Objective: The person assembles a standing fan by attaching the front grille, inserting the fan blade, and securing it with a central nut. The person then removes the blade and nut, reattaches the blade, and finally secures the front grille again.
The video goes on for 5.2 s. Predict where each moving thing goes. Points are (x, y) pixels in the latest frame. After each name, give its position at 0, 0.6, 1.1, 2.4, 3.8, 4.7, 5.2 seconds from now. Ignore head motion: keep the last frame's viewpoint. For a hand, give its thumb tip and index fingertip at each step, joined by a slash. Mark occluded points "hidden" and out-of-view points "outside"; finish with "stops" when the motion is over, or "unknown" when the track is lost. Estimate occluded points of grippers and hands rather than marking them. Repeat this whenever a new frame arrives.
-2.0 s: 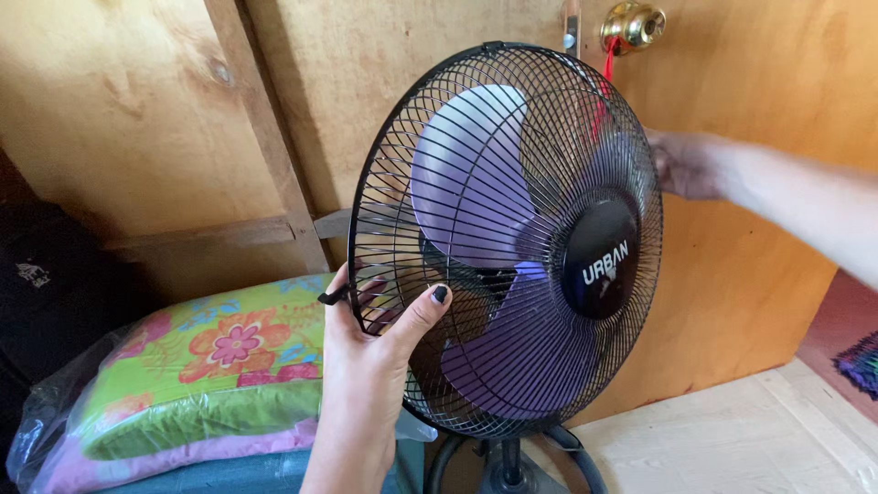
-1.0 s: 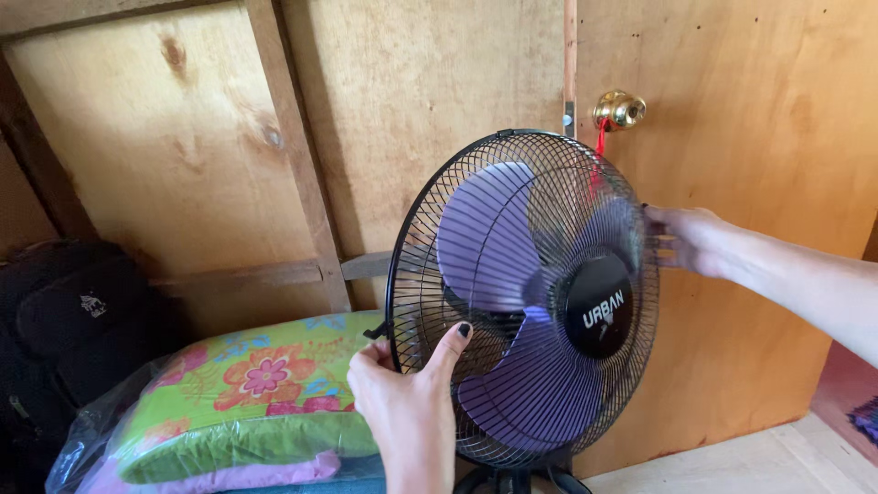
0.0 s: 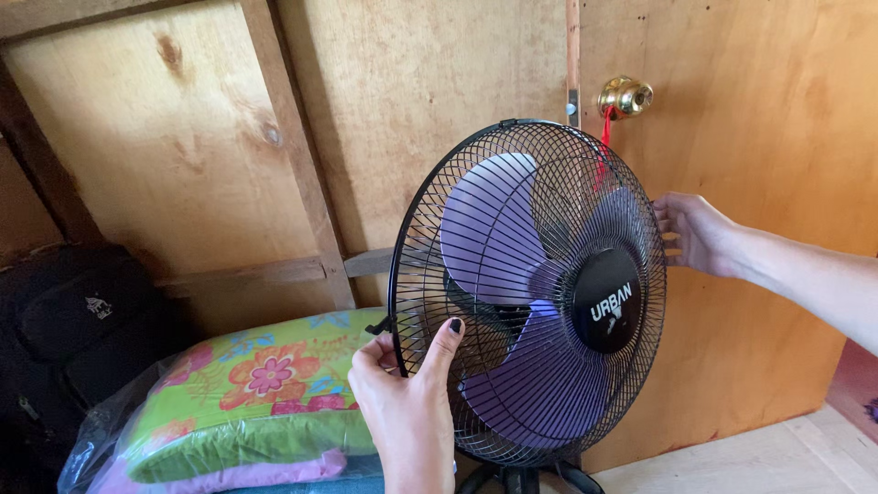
black wire front grille with URBAN badge: (562, 295) (556, 302) (556, 301) (550, 302) (513, 260) (351, 167) (223, 243)
black standing fan body with rear grille: (501, 307) (501, 310) (501, 311) (498, 302) (523, 286) stops
left hand: (451, 326)/(395, 342) (430, 329)/(386, 345) (431, 329)/(399, 343) (386, 308)/(389, 328) (272, 217)/(282, 229) (61, 139)/(86, 162) (41, 289)/(57, 343)
right hand: (653, 203)/(653, 218) (661, 202)/(652, 213) (656, 198)/(635, 207) (633, 204)/(610, 216) (696, 122)/(685, 145) (553, 46)/(543, 52) (392, 141)/(385, 155)

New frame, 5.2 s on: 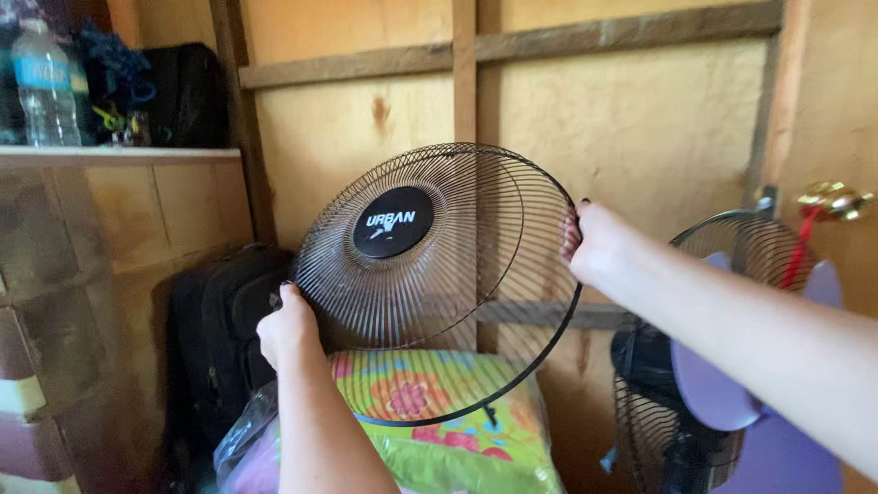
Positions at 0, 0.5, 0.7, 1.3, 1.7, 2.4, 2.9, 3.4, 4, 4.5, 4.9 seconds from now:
black wire front grille with URBAN badge: (425, 272) (392, 340) (401, 371) (397, 402) (397, 407) (397, 417) stops
purple three-wing fan blade: (775, 405) (775, 405) (775, 405) (775, 405) (775, 405) (775, 405) (775, 405) (768, 392) (780, 394) (776, 394) (762, 384)
round black blade nut: (860, 423) (860, 423) (860, 423) (860, 423) (860, 423) (860, 423) (860, 423) (818, 403) (835, 406) (818, 404) (825, 400)
left hand: (288, 282)/(279, 328) (287, 338)/(278, 377) (308, 362)/(290, 391) (380, 375)/(376, 371) (368, 367)/(365, 371) (460, 278)/(461, 278) (664, 319)/(609, 286) (661, 317)/(641, 319) (667, 322)/(646, 330) (663, 326)/(648, 333) (665, 347)/(654, 349)
right hand: (577, 205)/(572, 217) (493, 299)/(497, 309) (480, 342)/(478, 354) (462, 408)/(465, 403) (460, 398)/(473, 394) (558, 279)/(554, 260) outside/(854, 334) (805, 401)/(820, 412) (808, 412)/(834, 414) (798, 401)/(808, 413) (806, 392)/(817, 414)

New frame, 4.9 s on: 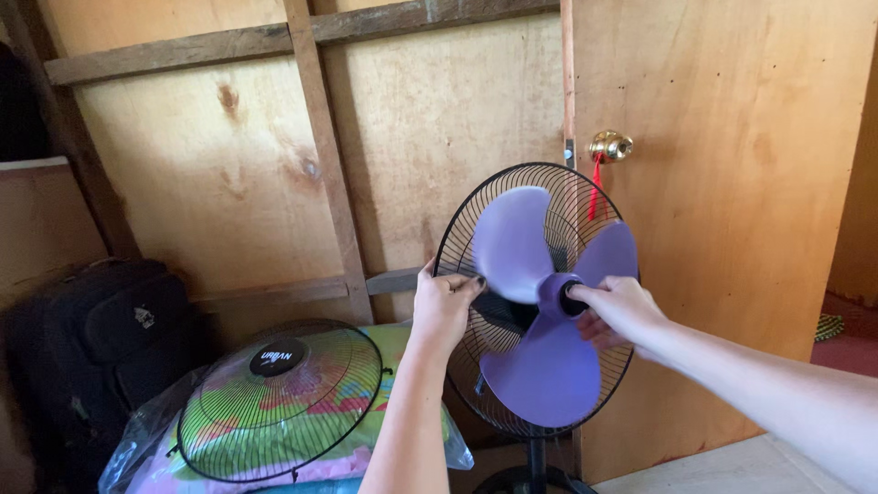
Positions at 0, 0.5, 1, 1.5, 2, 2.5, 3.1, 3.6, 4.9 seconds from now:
round black blade nut: (572, 296) (576, 295) (576, 300) (573, 302) (573, 299) (574, 301) (576, 301) (586, 300) (553, 228)
left hand: (478, 280)/(474, 284) (496, 302)/(467, 291) (476, 300)/(468, 306) (474, 300)/(469, 305) (475, 302)/(468, 309) (475, 301)/(469, 306) (475, 303)/(468, 306) (473, 303)/(466, 308) (529, 245)/(535, 242)
right hand: (572, 293)/(583, 307) (570, 313)/(588, 302) (569, 308)/(588, 301) (589, 278)/(586, 336) (582, 295)/(591, 322) (580, 319)/(583, 297) (581, 324)/(582, 287) (583, 287)/(586, 310) (576, 224)/(563, 250)

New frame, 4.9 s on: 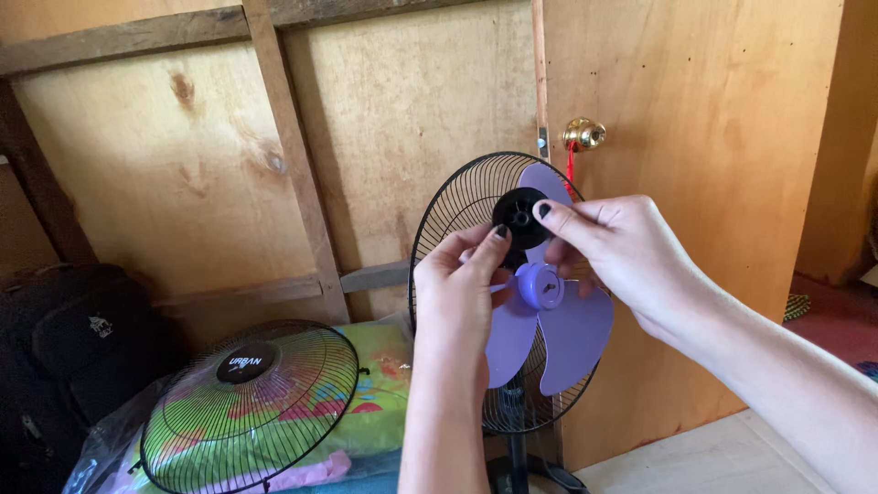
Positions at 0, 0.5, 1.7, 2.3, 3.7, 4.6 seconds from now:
round black blade nut: (521, 218) (490, 219) (473, 229) (473, 228) (273, 298) (269, 346)
left hand: (498, 236)/(504, 233) (452, 227)/(469, 237) (461, 225)/(478, 224) (444, 237)/(483, 245) (278, 311)/(288, 311) (270, 354)/(269, 362)
right hand: (545, 213)/(534, 240) (526, 248)/(508, 193) (513, 244)/(487, 228) (505, 244)/(492, 209) (312, 335)/(313, 301) (289, 354)/(299, 332)

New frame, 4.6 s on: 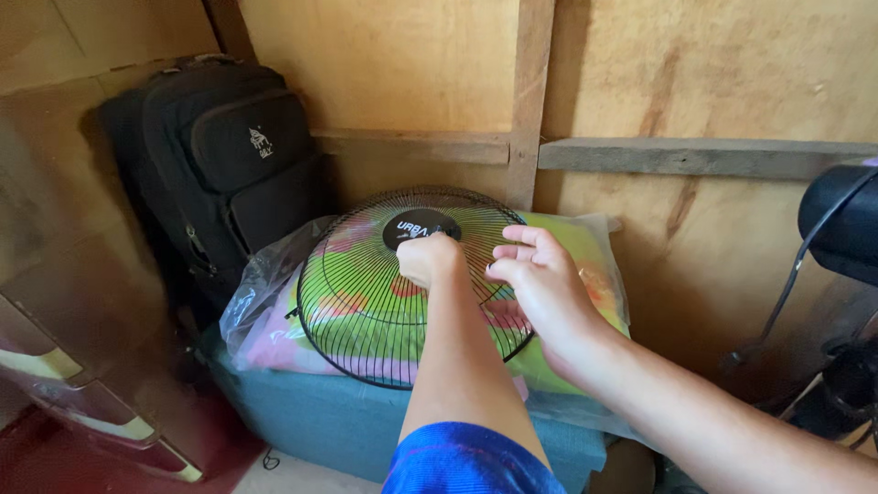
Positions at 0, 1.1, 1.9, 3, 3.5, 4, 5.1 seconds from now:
round black blade nut: (446, 235) (484, 301) stops
black standing fan body with rear grille: (851, 231) (851, 231) outside outside outside outside hidden
left hand: (436, 240)/(432, 249) outside outside outside outside outside outside

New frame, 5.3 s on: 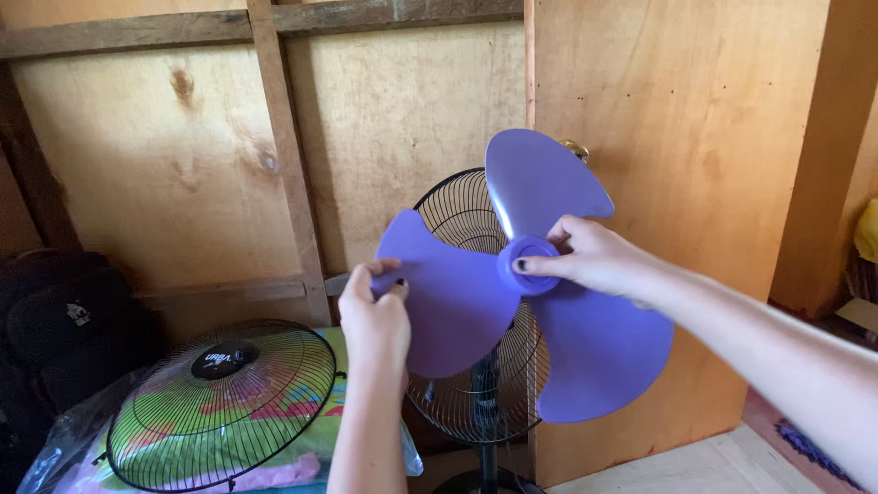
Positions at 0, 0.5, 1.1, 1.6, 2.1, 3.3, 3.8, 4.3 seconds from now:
purple three-wing fan blade: (530, 265) (530, 228) (550, 225) (591, 248) (628, 220) (593, 256) (552, 254) (588, 235)
left hand: (405, 289)/(401, 269) (378, 255)/(392, 256) (404, 263)/(414, 254) (397, 245)/(455, 265) (465, 277)/(491, 283) (448, 278)/(476, 269) (403, 279)/(413, 261) (436, 279)/(445, 268)
right hand: (519, 265)/(539, 251) (627, 233)/(607, 219) (682, 182)/(663, 153) (732, 128)/(698, 102) (809, 52)/(783, 90) (697, 210)/(680, 208) (667, 199)/(658, 189) (699, 171)/(673, 165)

